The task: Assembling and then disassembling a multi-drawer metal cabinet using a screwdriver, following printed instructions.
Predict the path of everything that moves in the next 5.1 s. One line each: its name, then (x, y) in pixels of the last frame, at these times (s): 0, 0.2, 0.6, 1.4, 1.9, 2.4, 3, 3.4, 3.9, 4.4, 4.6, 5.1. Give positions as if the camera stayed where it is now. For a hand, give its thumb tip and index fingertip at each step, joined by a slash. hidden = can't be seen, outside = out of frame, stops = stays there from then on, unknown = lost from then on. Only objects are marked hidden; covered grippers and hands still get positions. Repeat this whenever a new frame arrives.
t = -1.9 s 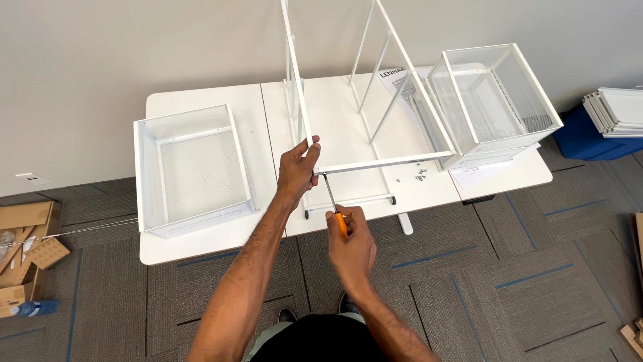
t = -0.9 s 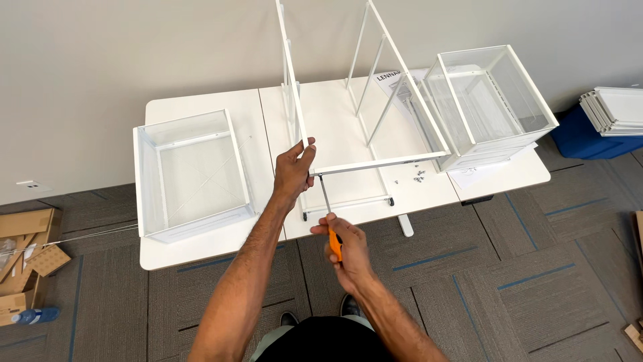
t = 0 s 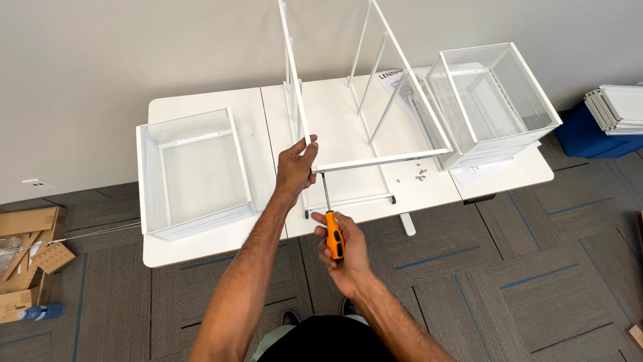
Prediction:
right hand: (336, 213)/(316, 216) (333, 216)/(316, 218) (326, 218)/(314, 217) (336, 214)/(315, 218) (333, 215)/(312, 215) (335, 215)/(333, 210) (336, 212)/(322, 217) (333, 217)/(330, 213) (340, 214)/(318, 216) (335, 212)/(328, 213) (335, 214)/(337, 207) (335, 209)/(319, 230)

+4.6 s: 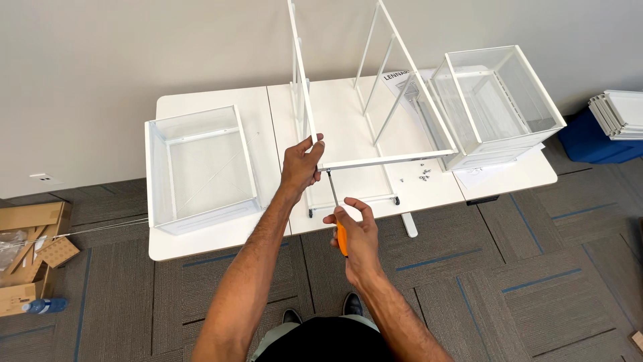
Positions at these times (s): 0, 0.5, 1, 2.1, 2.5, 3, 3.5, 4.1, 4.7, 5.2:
orange-handled screwdriver: (339, 215) (337, 214) (335, 214) (337, 213) (337, 215) (341, 215) (345, 218) (415, 226) (431, 204) (437, 203)
small metal screw: (329, 173) (329, 173) (328, 172) (328, 172) (327, 173) (327, 174) (331, 178) (406, 195) (414, 188) hidden
left hand: (323, 144)/(321, 138) (322, 144)/(321, 137) (322, 143)/(320, 137) (322, 140)/(323, 136) (321, 140)/(323, 135) (321, 140)/(323, 136) (322, 140)/(324, 136) (317, 189)/(324, 193) (407, 198)/(403, 194) (405, 189)/(407, 185)
right hand: (341, 209)/(343, 203) (341, 204)/(325, 225) (339, 205)/(334, 218) (344, 210)/(331, 208) (340, 211)/(335, 210) (335, 214)/(341, 212) (340, 221)/(345, 218) (410, 226)/(412, 227) (429, 205)/(430, 205) (435, 202)/(434, 203)

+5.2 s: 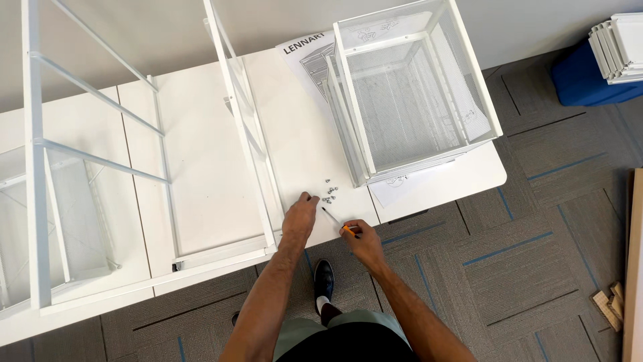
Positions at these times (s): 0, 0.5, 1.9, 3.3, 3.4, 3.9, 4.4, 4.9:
orange-handled screwdriver: (346, 228) (341, 251) (282, 334) (297, 290) (296, 291) (299, 287) (296, 288) (292, 291)
white metal cabinet frame: (186, 146) (186, 146) (201, 148) (194, 178) (193, 180) (192, 183) stops
left hand: (312, 208)/(317, 200) (232, 244)/(232, 234) (240, 254)/(246, 231) (255, 264)/(258, 264) stops
right hand: (339, 231)/(344, 226) (340, 255)/(337, 255) (286, 330)/(274, 336) (299, 289)/(292, 298) (298, 288)/(291, 296) (291, 288)/(295, 290) (293, 288)/(291, 299) (290, 287)/(284, 293)

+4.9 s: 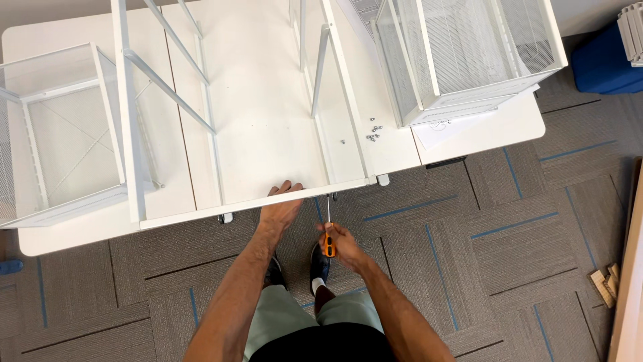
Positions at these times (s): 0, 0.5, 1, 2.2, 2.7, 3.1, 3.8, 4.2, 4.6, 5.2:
right hand: (328, 221)/(319, 229) (325, 227)/(330, 235) (331, 221)/(324, 233) (329, 224)/(332, 228) (338, 219)/(326, 232) (332, 225)/(332, 233) (327, 222)/(327, 230) (328, 221)/(324, 235) (328, 222)/(319, 228) (323, 223)/(325, 228)

